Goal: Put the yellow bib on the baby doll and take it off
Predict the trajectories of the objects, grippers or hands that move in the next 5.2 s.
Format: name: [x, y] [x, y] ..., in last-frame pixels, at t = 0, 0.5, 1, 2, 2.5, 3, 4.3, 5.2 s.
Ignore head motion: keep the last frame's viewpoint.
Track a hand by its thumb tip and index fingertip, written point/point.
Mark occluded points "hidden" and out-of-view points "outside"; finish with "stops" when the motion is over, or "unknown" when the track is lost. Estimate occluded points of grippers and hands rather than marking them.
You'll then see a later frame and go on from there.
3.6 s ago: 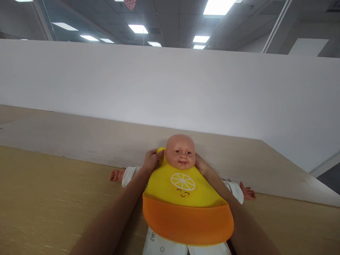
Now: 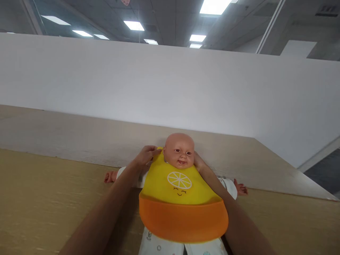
yellow bib with orange pocket: [181, 195] [178, 193] [177, 193] [173, 188] [173, 186] [173, 180] [179, 184] [175, 180]
baby doll in white pajamas: [182, 215] [180, 214] [179, 213] [175, 210] [173, 207] stops
left hand: [164, 151]/[158, 156] [166, 150]/[163, 146] [161, 148]/[165, 149] [163, 149]/[163, 156] [164, 152]/[164, 156] [161, 157]/[160, 157] [153, 215]/[155, 192] [123, 180]/[127, 172]
right hand: [181, 151]/[179, 154] [185, 153]/[182, 151] [184, 152]/[181, 149] [187, 154]/[187, 157] [189, 157]/[188, 158] [190, 162]/[191, 157] [216, 201]/[214, 187] [224, 192]/[222, 181]

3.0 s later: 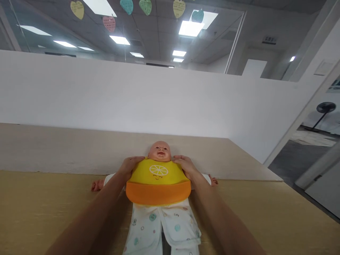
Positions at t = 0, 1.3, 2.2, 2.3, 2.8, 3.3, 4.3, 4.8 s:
left hand: [147, 159]/[146, 159] [139, 206]/[142, 189] [113, 184]/[116, 176] [111, 186]/[113, 177] [126, 246]/[124, 220] [120, 245]/[127, 223] outside outside
right hand: [172, 162]/[174, 157] [190, 188]/[191, 179] [201, 184]/[200, 175] [203, 186]/[201, 176] [191, 247]/[187, 214] [194, 238]/[187, 218] [192, 243]/[189, 223] [191, 244]/[187, 224]

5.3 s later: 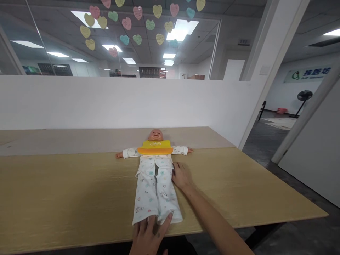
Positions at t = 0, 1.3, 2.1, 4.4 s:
left hand: [159, 247]/[169, 218] [159, 215]/[159, 196] [156, 216]/[155, 198] [147, 136]/[147, 139]
right hand: [174, 173]/[172, 166] [173, 172]/[172, 167] [174, 172]/[172, 167] [166, 137]/[165, 139]

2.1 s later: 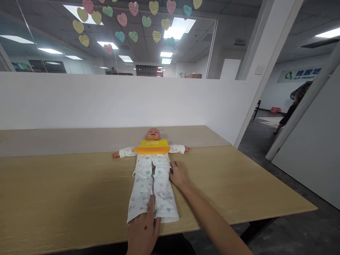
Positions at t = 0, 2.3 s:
left hand: [154, 215]/[152, 197] [144, 135]/[145, 138]
right hand: [171, 171]/[169, 166] [164, 136]/[162, 138]

